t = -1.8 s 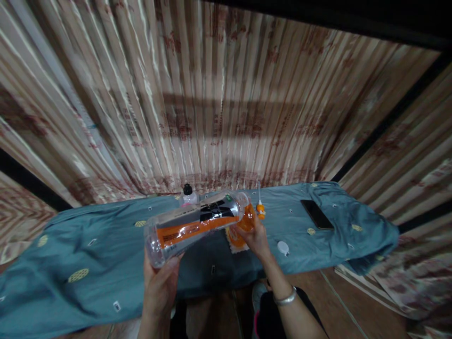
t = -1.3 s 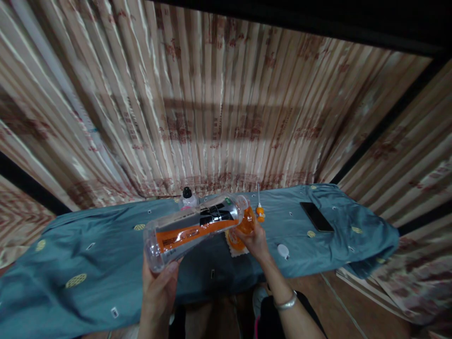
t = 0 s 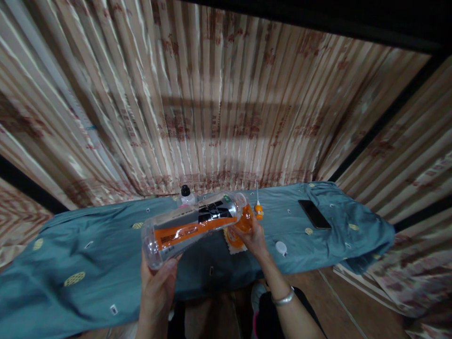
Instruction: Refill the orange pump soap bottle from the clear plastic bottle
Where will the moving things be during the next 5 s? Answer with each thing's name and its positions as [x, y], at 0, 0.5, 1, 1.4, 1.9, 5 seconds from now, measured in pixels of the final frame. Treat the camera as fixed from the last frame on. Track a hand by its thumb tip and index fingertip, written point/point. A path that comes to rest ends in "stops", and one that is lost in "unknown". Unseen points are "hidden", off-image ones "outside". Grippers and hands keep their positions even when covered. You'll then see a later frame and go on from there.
clear plastic bottle with orange label: [194, 227] [194, 227] [193, 226] [192, 226] [193, 227] [209, 236]
left hand: [175, 253]/[163, 233] [175, 254]/[163, 233] [175, 251]/[164, 232] [175, 250]/[154, 226] [171, 248]/[154, 227] [207, 267]/[191, 244]

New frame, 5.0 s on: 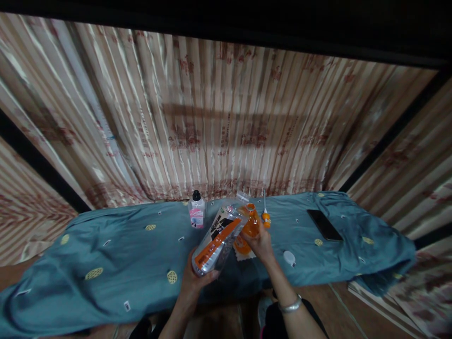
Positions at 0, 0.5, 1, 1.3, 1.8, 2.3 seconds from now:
clear plastic bottle with orange label: [218, 239] [213, 240] [191, 235] [193, 235] [188, 241] hidden
left hand: [216, 269]/[201, 247] [217, 271]/[203, 251] [197, 262]/[180, 253] [195, 260]/[177, 251] [192, 266]/[178, 253] unknown

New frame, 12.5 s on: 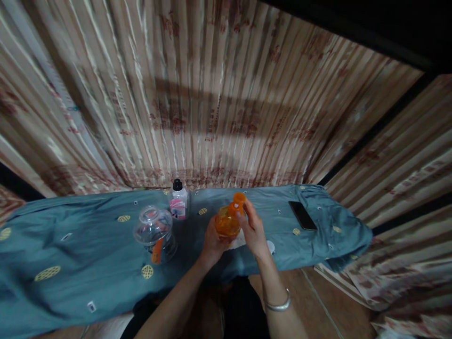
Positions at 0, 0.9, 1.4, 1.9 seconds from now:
orange pump head: [239, 201] [229, 195] [233, 195] [236, 195]
white tissue: [238, 241] [234, 238] [228, 222] [223, 212]
right hand: [239, 209]/[237, 198] [239, 225]/[244, 230] [242, 214]/[238, 212] [222, 205]/[225, 203]

